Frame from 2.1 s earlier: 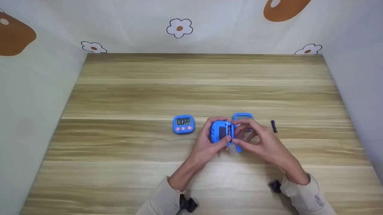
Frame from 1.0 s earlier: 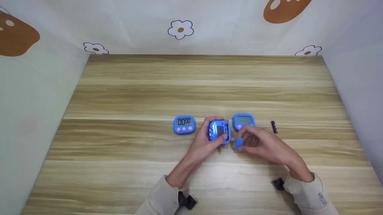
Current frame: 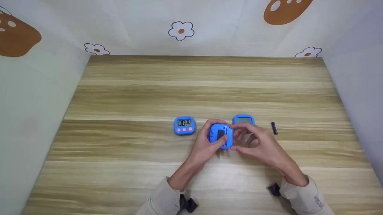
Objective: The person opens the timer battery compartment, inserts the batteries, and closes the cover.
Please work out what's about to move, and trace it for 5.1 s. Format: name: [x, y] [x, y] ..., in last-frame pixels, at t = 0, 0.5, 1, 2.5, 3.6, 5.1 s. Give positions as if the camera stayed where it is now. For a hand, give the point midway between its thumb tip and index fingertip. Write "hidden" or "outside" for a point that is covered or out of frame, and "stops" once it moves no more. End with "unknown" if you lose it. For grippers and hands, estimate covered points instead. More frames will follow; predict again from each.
blue digital timer: [221, 136] [221, 136] [221, 135] [225, 137] [217, 129] [219, 124]
blue digital timer: [244, 121] [244, 121] [244, 121] [244, 121] [244, 121] [250, 126]
blue battery cover: [230, 137] [230, 136] [231, 136] [227, 144] hidden hidden
left hand: [224, 131] [224, 131] [224, 130] [227, 139] [216, 128] [243, 128]
right hand: [230, 139] [231, 138] [232, 138] [233, 138] [223, 129] [249, 129]

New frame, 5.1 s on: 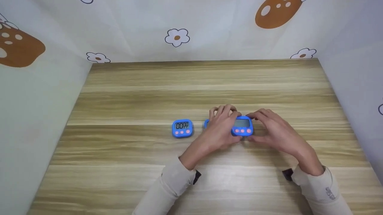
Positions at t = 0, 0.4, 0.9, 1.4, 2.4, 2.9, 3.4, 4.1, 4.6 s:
blue digital timer: [242, 126] [231, 135] [229, 132] [222, 130] [224, 132] [217, 140] stops
blue battery cover: hidden hidden hidden [224, 135] [227, 132] [222, 138] [222, 138] [225, 136] [243, 125]
left hand: [239, 129] [230, 137] [231, 136] [223, 132] [223, 135] [223, 134] [222, 136] [223, 135] [219, 133]
right hand: [245, 130] [236, 137] [232, 136] [229, 135] [230, 137] [222, 144] [222, 145] [225, 144] [247, 131]

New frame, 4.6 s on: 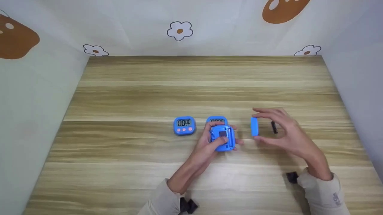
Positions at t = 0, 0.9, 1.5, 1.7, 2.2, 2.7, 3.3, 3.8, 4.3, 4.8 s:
blue battery cover: [254, 127] [264, 127] stops
black AAA battery: [274, 127] [275, 127] [262, 124] [241, 135] [236, 140] [238, 134] [233, 137] stops
left hand: [223, 131] [227, 136] [227, 136] [228, 137] [230, 137] [225, 133] [227, 134] [229, 137] [228, 136] [225, 137]
right hand: [251, 130] [273, 130] [259, 128] [240, 137] [233, 142] [238, 139] [232, 141] [233, 138] [235, 136] [261, 131]

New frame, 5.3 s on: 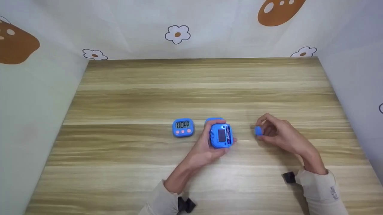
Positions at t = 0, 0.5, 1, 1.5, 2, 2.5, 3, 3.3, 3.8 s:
blue battery cover: [259, 131] [232, 135] [233, 136] [230, 137] [229, 136] [229, 135] [229, 142] [224, 145] hidden
right hand: [254, 134] [231, 135] [231, 136] [230, 141] [230, 139] [230, 141] [231, 139] [230, 140] [230, 145]

